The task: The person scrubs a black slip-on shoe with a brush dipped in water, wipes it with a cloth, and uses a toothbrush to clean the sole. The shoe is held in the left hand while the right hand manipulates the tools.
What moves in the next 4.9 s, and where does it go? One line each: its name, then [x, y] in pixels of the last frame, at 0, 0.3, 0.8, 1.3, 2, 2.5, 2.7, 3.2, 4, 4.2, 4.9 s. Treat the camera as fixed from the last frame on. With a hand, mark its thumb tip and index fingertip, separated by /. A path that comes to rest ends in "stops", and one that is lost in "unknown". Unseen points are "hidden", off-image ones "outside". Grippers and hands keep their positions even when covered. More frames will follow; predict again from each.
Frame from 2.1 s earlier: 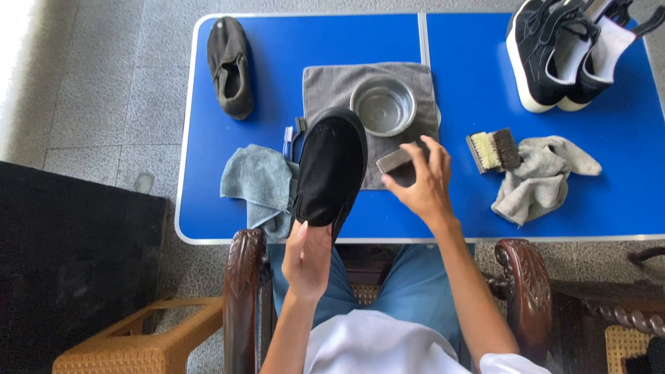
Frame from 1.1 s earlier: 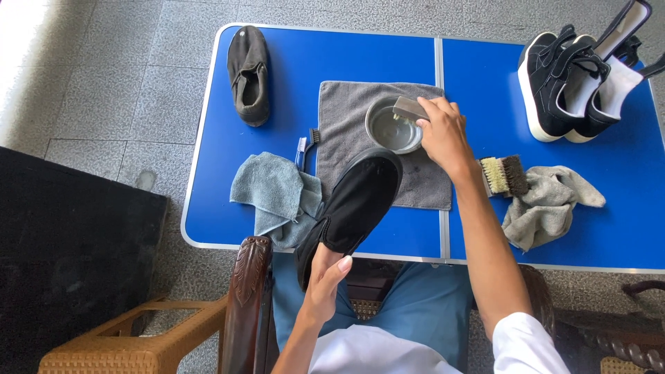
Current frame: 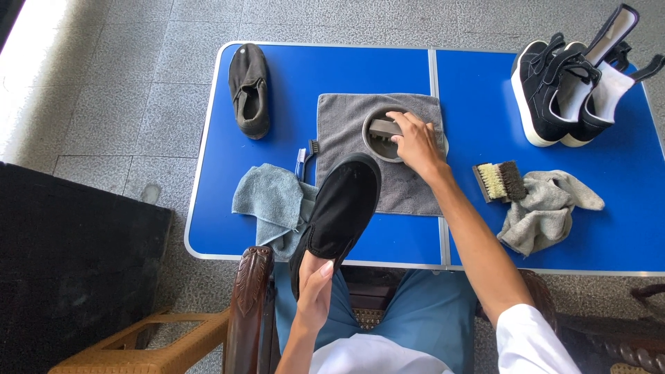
wooden scrub brush with pale bristles: [386, 130] [394, 124] [392, 123] [389, 132] [393, 123] [406, 113] [423, 97] [431, 84] [448, 64] [449, 71] [417, 106]
right hand: [395, 140]/[388, 113] [400, 136]/[401, 105] [397, 137]/[398, 114] [398, 144]/[393, 124] [395, 138]/[400, 116] [406, 127]/[412, 95] [418, 111]/[439, 81] [425, 99]/[449, 66] [443, 83]/[470, 45] [444, 88]/[475, 53] [414, 119]/[429, 92]

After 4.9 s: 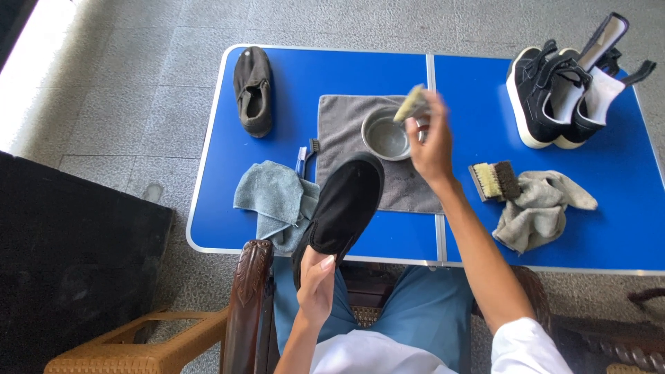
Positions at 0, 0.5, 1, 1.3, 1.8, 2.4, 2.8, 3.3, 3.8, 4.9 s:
black slip-on shoe: [344, 212] [339, 209] [337, 212] [341, 217] [335, 221] [338, 223] [337, 223] [338, 224] [336, 226] [330, 221]
wooden scrub brush with pale bristles: [414, 106] [458, 59] [420, 120] [413, 144] [367, 190] [377, 184] [381, 182] [391, 174] [385, 179] [368, 199]
left hand: [331, 259]/[339, 215] [319, 253]/[331, 238] [332, 255]/[334, 213] [365, 258]/[355, 211] [375, 261]/[371, 252] [375, 264]/[351, 273] [376, 263]/[371, 265] [364, 270]/[355, 277] [364, 277]/[366, 266] [355, 280]/[357, 231]
right hand: [411, 118]/[425, 92] [451, 78]/[489, 44] [417, 130]/[442, 102] [445, 146]/[440, 122] [356, 217]/[353, 203] [369, 210]/[366, 194] [369, 212]/[369, 192] [375, 198]/[372, 185] [375, 200]/[365, 189] [356, 236]/[343, 223]

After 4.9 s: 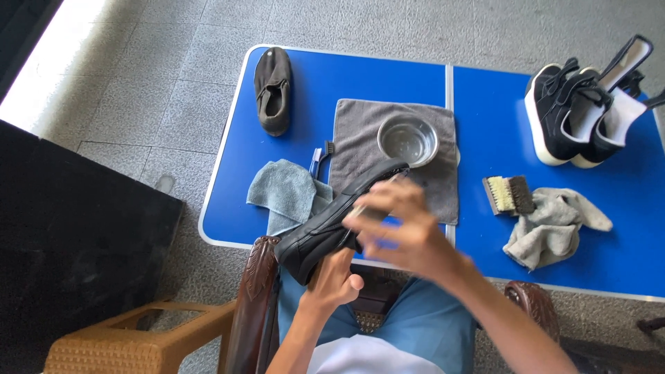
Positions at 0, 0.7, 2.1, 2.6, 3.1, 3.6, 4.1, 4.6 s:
black slip-on shoe: [336, 223] [341, 223] [356, 232] [352, 233] [360, 224] [365, 223] [365, 216] [368, 217]
wooden scrub brush with pale bristles: [376, 204] [401, 184] [388, 217] [384, 224] [382, 225] [396, 214] [387, 226] [376, 236]
left hand: [357, 284]/[362, 236] [346, 289]/[348, 272] [341, 298]/[380, 263] [358, 301]/[372, 266] [322, 293]/[380, 231] [318, 286]/[389, 241] [303, 269]/[365, 223] [298, 261]/[368, 223]
right hand: [362, 239]/[350, 226] [388, 198]/[388, 184] [375, 245]/[364, 225] [377, 239]/[360, 225] [374, 254]/[361, 247] [379, 241]/[374, 236] [382, 254]/[368, 250] [368, 267]/[360, 264]

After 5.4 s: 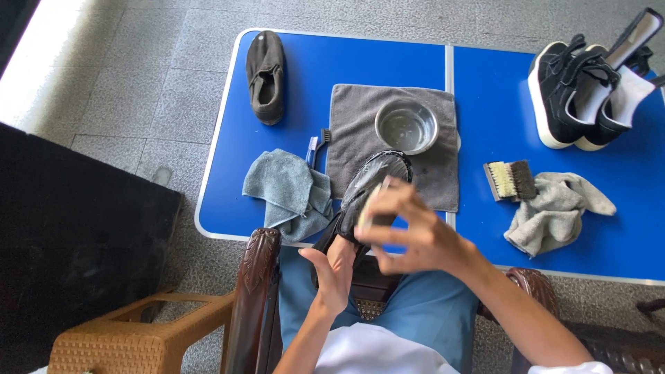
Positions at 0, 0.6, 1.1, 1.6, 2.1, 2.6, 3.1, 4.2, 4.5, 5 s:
black slip-on shoe: [362, 203] [348, 215] [363, 191] [364, 197] [365, 195] [363, 187] [381, 195] [363, 192] [360, 200] [361, 200]
wooden scrub brush with pale bristles: [378, 209] [390, 177] [369, 210] [372, 212] [433, 188] [416, 214] [407, 231] [367, 213] [389, 188] [373, 216]
left hand: [304, 252]/[366, 206] [332, 267]/[380, 217] [294, 256]/[369, 206] [286, 219]/[366, 193] [303, 218]/[352, 198] [338, 241]/[354, 218] [315, 218]/[366, 190] [298, 205]/[353, 205] [290, 211]/[356, 187] [288, 211]/[357, 206]
right hand: [373, 241]/[360, 236] [380, 186]/[369, 169] [352, 243]/[341, 230] [366, 238]/[361, 221] [458, 185]/[437, 164] [431, 186]/[403, 183] [410, 213]/[392, 193] [359, 250]/[350, 242] [373, 215]/[369, 202] [364, 253]/[352, 254]

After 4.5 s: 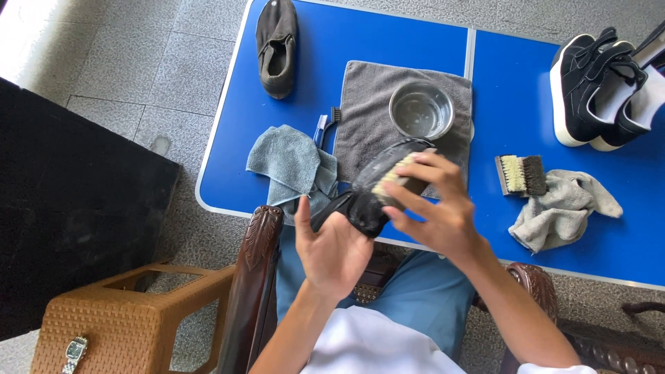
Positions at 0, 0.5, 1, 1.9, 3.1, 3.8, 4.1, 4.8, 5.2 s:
black slip-on shoe: [374, 190] [376, 190] [367, 205] [368, 202] [370, 198] [378, 202] [375, 201] [388, 195] [389, 204]
wooden scrub brush with pale bristles: [405, 179] [386, 207] [397, 197] [392, 196] [392, 206] [400, 196] [398, 212] [387, 202] [410, 218]
left hand: [299, 197]/[371, 176] [298, 196]/[372, 197] [310, 217]/[374, 226] [300, 230]/[372, 248] [289, 206]/[371, 234] [292, 213]/[397, 206] [286, 209]/[367, 236] [286, 215]/[370, 213] [288, 206]/[388, 191]
right hand: [386, 206]/[383, 192] [374, 245]/[363, 246] [379, 226]/[372, 225] [375, 225]/[370, 224] [379, 243]/[372, 243] [382, 232]/[376, 234] [385, 250]/[375, 255] [369, 249]/[365, 246] [400, 253]/[391, 261]

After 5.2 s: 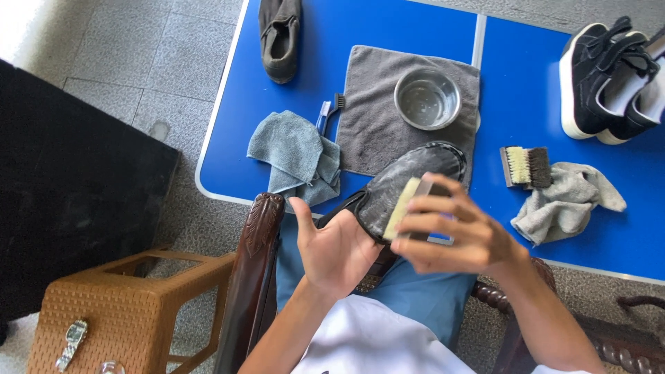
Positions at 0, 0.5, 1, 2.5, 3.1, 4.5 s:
black slip-on shoe: [393, 195] [391, 189] [393, 190] [383, 178] stops
wooden scrub brush with pale bristles: [415, 210] [441, 180] [440, 184] [424, 201] [401, 229] [392, 247]
left hand: [289, 196]/[392, 182] [285, 198]/[379, 181] [290, 198]/[380, 188] [303, 190]/[369, 175] stops
right hand: [403, 246]/[394, 253] [419, 208]/[413, 210] [421, 212]/[421, 199] [406, 238]/[411, 208] [401, 250]/[394, 242] [388, 275]/[372, 267]

